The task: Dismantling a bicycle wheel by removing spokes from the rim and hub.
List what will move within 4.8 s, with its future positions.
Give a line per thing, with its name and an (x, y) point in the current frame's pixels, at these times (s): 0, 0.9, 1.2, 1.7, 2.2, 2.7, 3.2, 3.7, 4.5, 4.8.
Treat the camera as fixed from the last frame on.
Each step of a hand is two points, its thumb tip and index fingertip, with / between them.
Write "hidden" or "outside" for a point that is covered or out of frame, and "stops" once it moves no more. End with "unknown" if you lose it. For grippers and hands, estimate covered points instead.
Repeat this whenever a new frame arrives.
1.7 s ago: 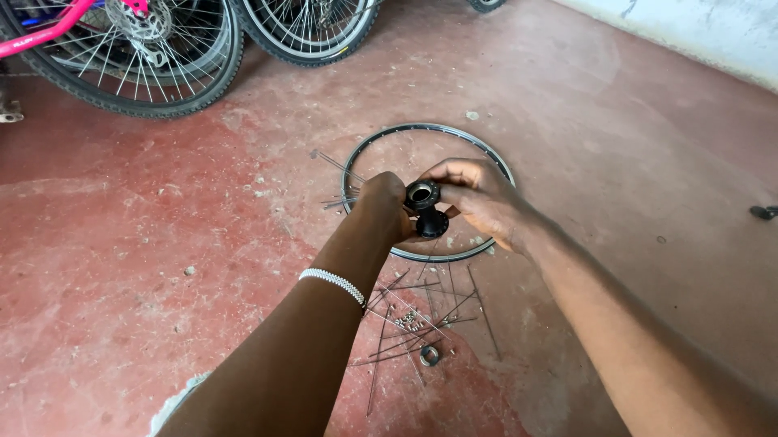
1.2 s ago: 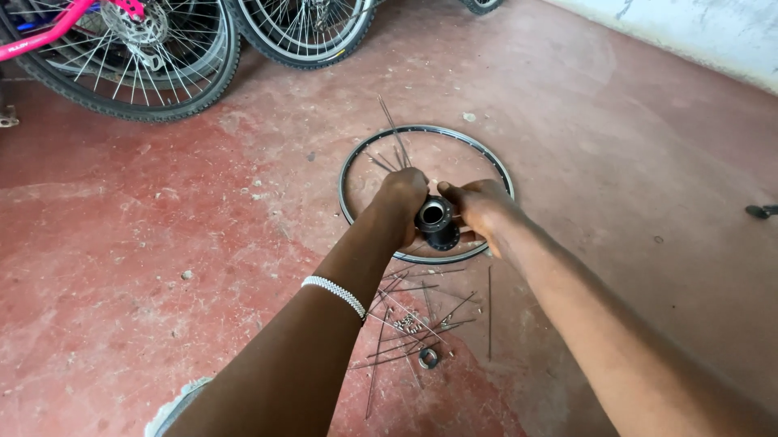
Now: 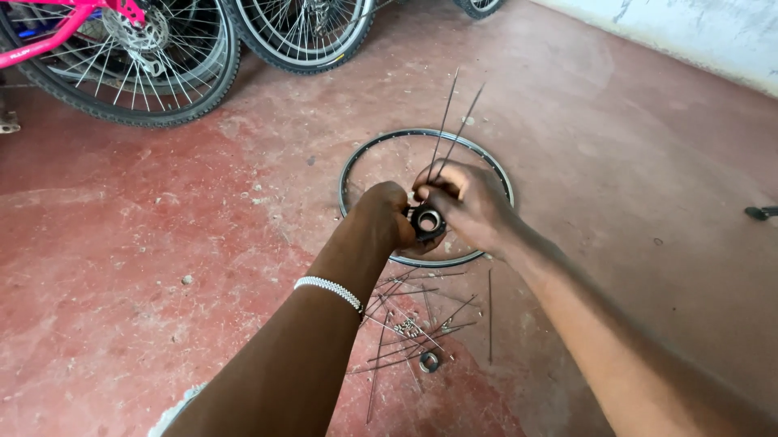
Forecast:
black wheel hub: (425, 223) (428, 225) (426, 224) (435, 232) (439, 227) (433, 221) (427, 228) (444, 238) (455, 222) (449, 227)
thin metal spoke: (442, 131) (440, 146) (446, 139) (436, 154) (420, 161) hidden hidden hidden hidden hidden
thin metal spoke: hidden hidden hidden hidden hidden hidden hidden hidden (444, 163) (462, 150)
left hand: (404, 198)/(414, 205) (400, 213)/(417, 213) (409, 209)/(424, 217) (418, 200)/(426, 216) (408, 196)/(424, 216) (403, 190)/(419, 207) (396, 195)/(411, 205) (421, 197)/(428, 209) (434, 195)/(438, 191) (428, 207)/(429, 202)
right hand: (423, 193)/(418, 187) (412, 166)/(423, 207) (420, 163)/(413, 186) (416, 167)/(423, 194) (411, 151)/(413, 180) (411, 172)/(411, 179) (411, 185)/(413, 201) (431, 209)/(437, 198) (452, 186)/(454, 182) (454, 180)/(458, 186)

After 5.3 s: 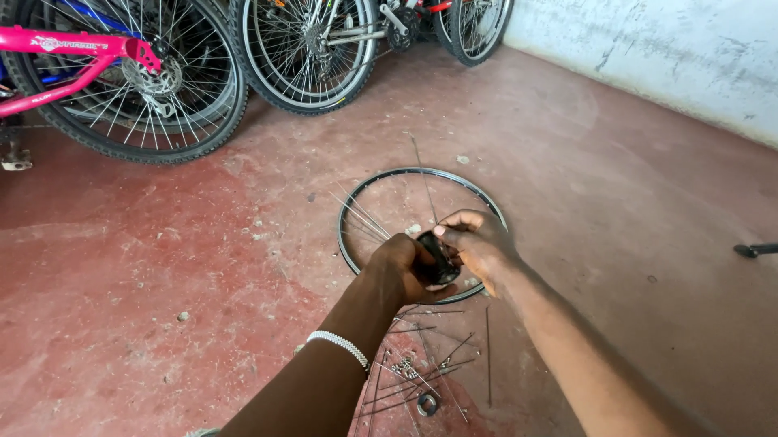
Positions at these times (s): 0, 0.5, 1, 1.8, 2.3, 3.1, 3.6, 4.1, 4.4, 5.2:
black wheel hub: (435, 259) (425, 237) (405, 227) (390, 214) (384, 226) (433, 281) (426, 278) (422, 256) (421, 248) (418, 241)
thin metal spoke: (427, 191) (434, 197) (400, 190) (455, 274) (469, 293) hidden hidden hidden hidden hidden
left hand: (433, 252)/(436, 247) (426, 233)/(413, 226) (402, 217)/(384, 220) (379, 206)/(370, 208) (377, 210)/(369, 208) (416, 243)/(416, 249) (405, 244)/(414, 248) (409, 263)/(406, 246) (402, 237)/(403, 239) (398, 230)/(405, 234)
right hand: (434, 231)/(438, 230) (440, 237)/(438, 233) (423, 258)/(426, 254) (432, 265)/(430, 256) (450, 280)/(442, 274) (424, 262)/(427, 255) (440, 236)/(439, 240) (433, 235)/(433, 243) (434, 240)/(429, 232) (424, 250)/(423, 240)

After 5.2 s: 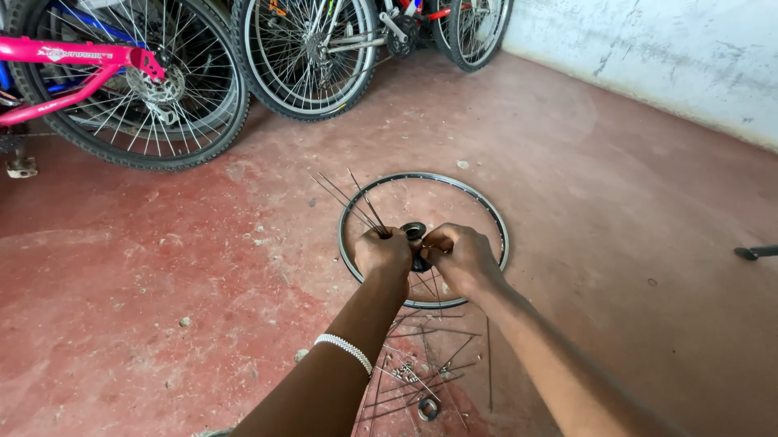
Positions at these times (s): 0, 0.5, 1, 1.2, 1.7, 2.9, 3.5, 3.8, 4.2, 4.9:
black wheel hub: (416, 246) (416, 241) (420, 236) (421, 228) (429, 231) (424, 235) (423, 229) (421, 231) (423, 234) (418, 250)
thin metal spoke: hidden hidden hidden hidden hidden (449, 170) (457, 167) (455, 168) (477, 198) (439, 201)
left hand: (396, 236)/(403, 240) (411, 238)/(409, 238) (428, 227)/(412, 218) (436, 224)/(421, 200) (442, 230)/(435, 204) (430, 224)/(428, 205) (426, 220)/(422, 200) (423, 218)/(419, 202) (432, 227)/(424, 209) (427, 229)/(423, 222)
right hand: (422, 255)/(421, 246) (417, 264)/(422, 244) (428, 248)/(422, 240) (431, 240)/(424, 237) (428, 232)/(423, 233) (439, 237)/(432, 232) (438, 241)/(431, 223) (434, 242)/(429, 227) (432, 239)/(434, 223) (425, 237)/(428, 229)

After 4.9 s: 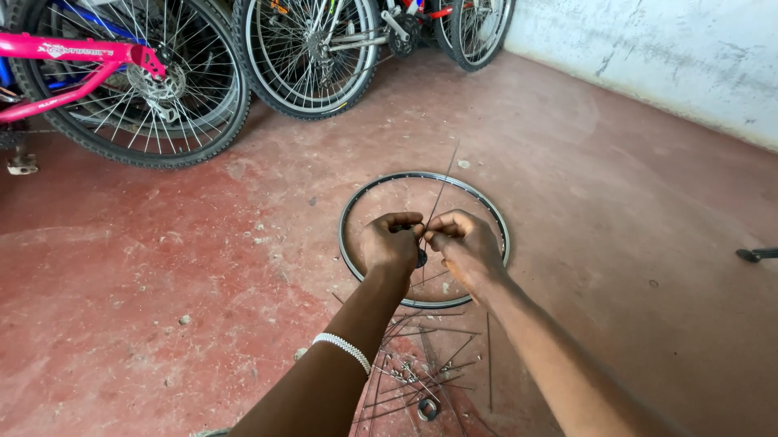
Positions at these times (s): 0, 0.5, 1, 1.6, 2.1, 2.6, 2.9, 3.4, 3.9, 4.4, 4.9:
black wheel hub: (417, 249) (409, 252) (405, 259) (410, 247) (424, 263) (469, 296) (447, 280) (496, 300) stops
thin metal spoke: (438, 200) (434, 197) (415, 237) hidden hidden hidden hidden hidden hidden hidden hidden
bunch of metal spokes: hidden hidden hidden hidden hidden hidden (371, 265) (371, 265) (410, 268) (413, 272) (402, 272)
left hand: (426, 229)/(422, 221) (399, 238)/(404, 223) (392, 230)/(393, 230) (388, 232)/(400, 226) (402, 248)/(405, 241) (419, 259)/(426, 270) (421, 288)/(422, 297) (398, 286)/(390, 289) (403, 281)/(395, 275) (402, 265)/(403, 266) (346, 282)/(344, 255)
right hand: (424, 236)/(427, 228) (419, 236)/(421, 229) (410, 244)/(411, 234) (410, 248)/(414, 228) (424, 286)/(427, 265) (473, 309)/(477, 301) (456, 299)/(454, 287) (450, 296)/(462, 288) (406, 271)/(410, 276) (423, 262)/(418, 266) (399, 267)/(394, 277)

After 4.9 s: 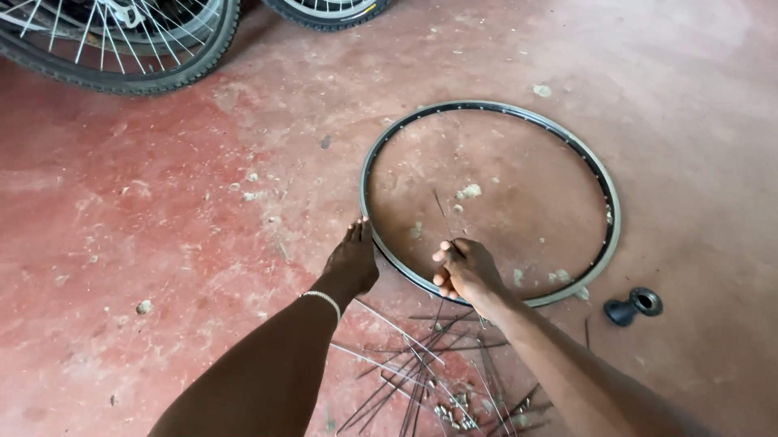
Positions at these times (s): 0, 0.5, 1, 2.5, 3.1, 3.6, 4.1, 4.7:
bunch of metal spokes: (459, 261) (458, 307) (495, 423) outside (528, 415) (508, 410) outside outside
left hand: (367, 262)/(365, 223) (401, 337)/(395, 325) (430, 359)/(420, 348) (396, 336)/(384, 327) (405, 385)/(389, 358) (419, 353)/(407, 349) (398, 323)/(403, 314) (387, 342)/(397, 324)
right hand: (446, 245)/(438, 259) (439, 259)/(432, 277) (465, 328)/(459, 346) (516, 385)/(543, 382) (522, 366)/(528, 367) (496, 363)/(499, 366) (422, 385)/(415, 405) (456, 419)/(444, 421)

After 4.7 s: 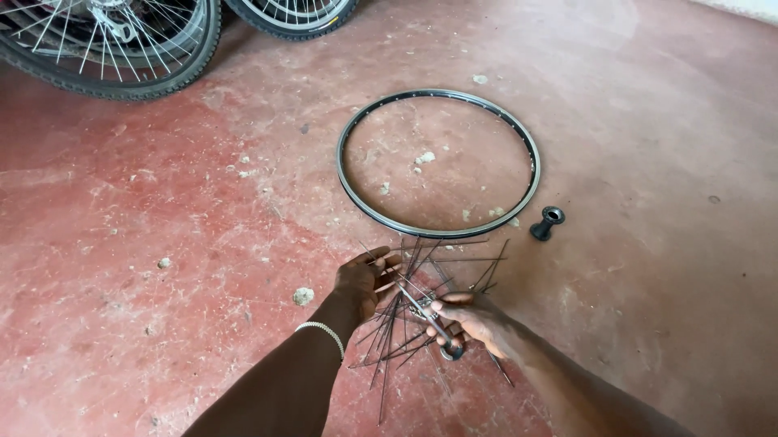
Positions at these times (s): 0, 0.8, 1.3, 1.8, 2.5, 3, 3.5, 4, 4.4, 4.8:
bunch of metal spokes: (432, 316) (425, 271) (408, 263) (371, 283) (367, 288) (367, 283) (380, 270) (390, 254) (393, 268) (391, 296)
left hand: (379, 261)/(386, 249) (386, 252)/(397, 248) (397, 232)/(401, 228) (380, 250)/(389, 253) (373, 260)/(381, 261) (362, 255)/(372, 253) (363, 247)/(376, 243) (367, 242)/(374, 243) (379, 260)/(382, 266) (398, 288)/(395, 293)
right hand: (435, 306)/(427, 313) (426, 253)/(431, 240) (401, 253)/(401, 262) (427, 314)/(420, 300) (475, 265)/(470, 269) (444, 280)/(446, 275) (411, 286)/(411, 288) (407, 257)/(404, 286) (440, 286)/(453, 297) (465, 334)/(480, 328)

